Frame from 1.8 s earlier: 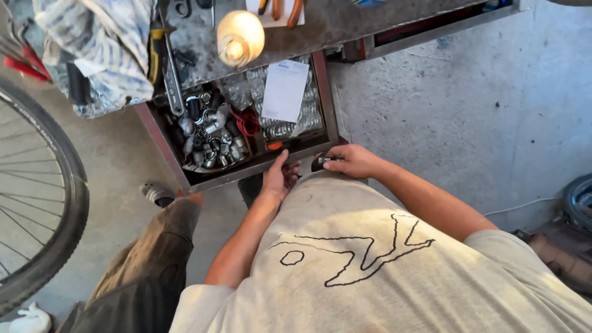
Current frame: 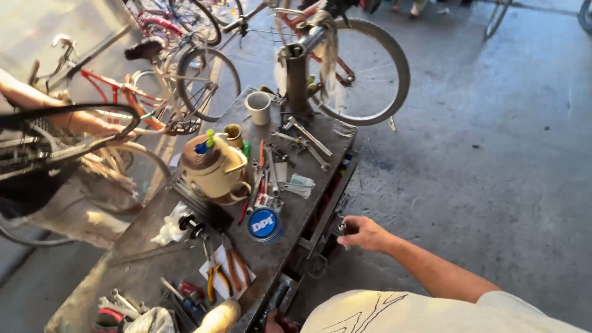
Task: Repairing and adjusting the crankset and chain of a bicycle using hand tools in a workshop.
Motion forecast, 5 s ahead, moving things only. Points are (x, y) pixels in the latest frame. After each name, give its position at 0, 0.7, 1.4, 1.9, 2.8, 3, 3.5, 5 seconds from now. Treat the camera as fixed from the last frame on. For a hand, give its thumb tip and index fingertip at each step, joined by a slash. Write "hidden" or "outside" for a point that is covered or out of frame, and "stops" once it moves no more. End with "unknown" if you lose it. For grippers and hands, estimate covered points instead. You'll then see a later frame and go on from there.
black and silver crank puller: (347, 228) (424, 180) (422, 84) outside outside outside outside outside
left hand: (276, 307)/(282, 317) (423, 184)/(421, 197) (425, 81)/(421, 81) outside outside outside outside outside
right hand: (338, 240)/(344, 237) (434, 180)/(425, 181) (422, 77)/(429, 94) (428, 33)/(430, 39) (435, 24)/(434, 30) (434, 21)/(433, 27) (420, 14)/(420, 14) outside

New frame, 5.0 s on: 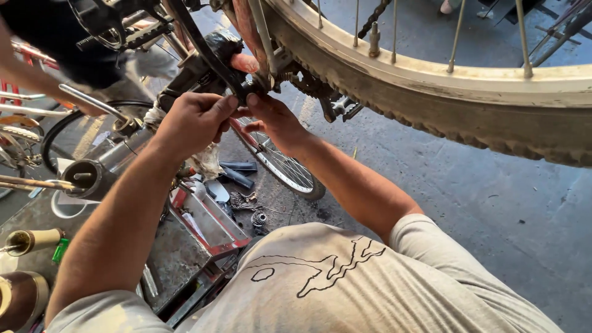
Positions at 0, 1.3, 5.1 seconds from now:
bicycle crankset with pedals: (309, 80) (309, 80) (284, 75)
left hand: (234, 97)/(231, 123) (240, 109)/(238, 96) (65, 267)/(54, 267)
right hand: (250, 97)/(236, 94) (249, 97)/(235, 98) (305, 125)/(314, 108)

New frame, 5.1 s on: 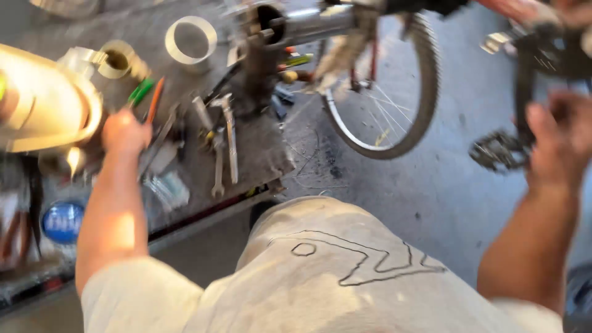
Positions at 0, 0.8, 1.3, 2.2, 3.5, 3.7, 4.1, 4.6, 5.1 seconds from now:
silver open-end wrench: hidden hidden (347, 130) (459, 68) (472, 19) (482, 47) (470, 23) outside (491, 88)
bicycle crankset with pedals: (555, 51) (519, 33) (505, 18) outside (542, 54) (543, 51) (540, 54) (538, 52) (543, 56)
right hand: (533, 108)/(554, 98) (469, 77)/(471, 52) (399, 44)/(409, 14) (541, 41)/(553, 6) (515, 78)/(523, 74) (517, 76)/(522, 80) (517, 74)/(519, 75) (512, 76)/(518, 71) (501, 70)/(515, 57)

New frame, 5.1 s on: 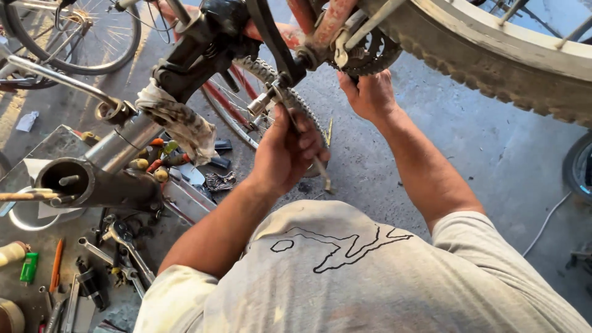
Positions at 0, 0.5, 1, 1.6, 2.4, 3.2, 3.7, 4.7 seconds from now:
silver open-end wrench: (302, 137) (299, 140) hidden hidden (282, 104) (275, 109) (284, 107) (300, 135)
left hand: (279, 106)/(302, 132) (280, 112)/(303, 136) (275, 110)/(274, 120) (256, 106)/(256, 135) (282, 101)/(295, 127) (274, 109)/(290, 141) (277, 103)/(295, 137) (283, 112)/(306, 137)
right hand: (341, 76)/(347, 58) (337, 76)/(339, 59) (343, 70)/(343, 66) (343, 68)/(344, 67) (340, 66)/(343, 69) (336, 68)/(339, 76) (337, 62)/(336, 75) (316, 64)/(325, 68)

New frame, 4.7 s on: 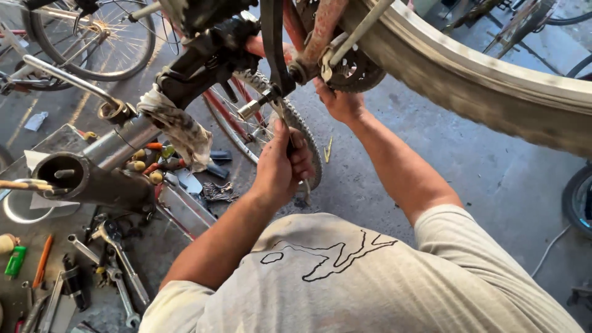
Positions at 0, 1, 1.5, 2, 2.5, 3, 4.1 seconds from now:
silver open-end wrench: (292, 143) (298, 147) (274, 137) (250, 126) (313, 166) (430, 196) (280, 131)
bicycle crankset with pedals: (352, 65) (348, 66) (306, 58) (322, 53) (317, 57) (306, 60) (346, 58)
left hand: (277, 120)/(298, 145) (286, 133)/(306, 161) unknown
right hand: (313, 78)/(322, 82) (325, 85)/(328, 78) (317, 84)/(323, 74) (323, 82)/(338, 76) (322, 85)/(331, 76) (314, 87)/(327, 86) (320, 70)/(328, 74)

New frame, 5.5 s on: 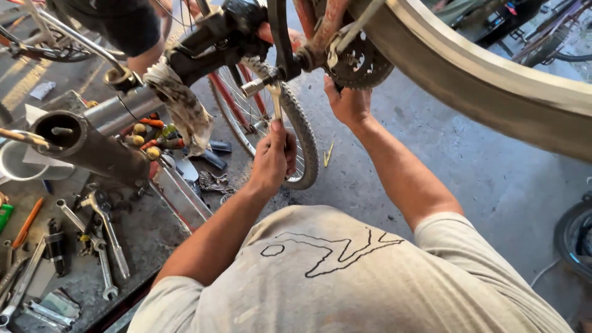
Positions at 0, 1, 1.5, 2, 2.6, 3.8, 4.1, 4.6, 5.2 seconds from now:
silver open-end wrench: (278, 116) (232, 75) (289, 128) (239, 81) (273, 113) (232, 60) (239, 100) (294, 129) (276, 102)
left hand: (276, 122)/(295, 155) (235, 82)/(230, 105) (282, 121)/(305, 148) (261, 91)/(255, 107) (271, 117)/(286, 146) (238, 64)/(227, 56) (241, 102)/(260, 129) (292, 126)/(309, 154) (279, 111)/(286, 131)
right hand: (325, 76)/(335, 74) (365, 95)/(378, 99) (338, 76)/(342, 93) (369, 96)/(382, 100) (335, 84)/(344, 66) (354, 99)/(380, 105) (342, 91)/(338, 73) (315, 80)/(320, 55) (355, 112)/(365, 107)

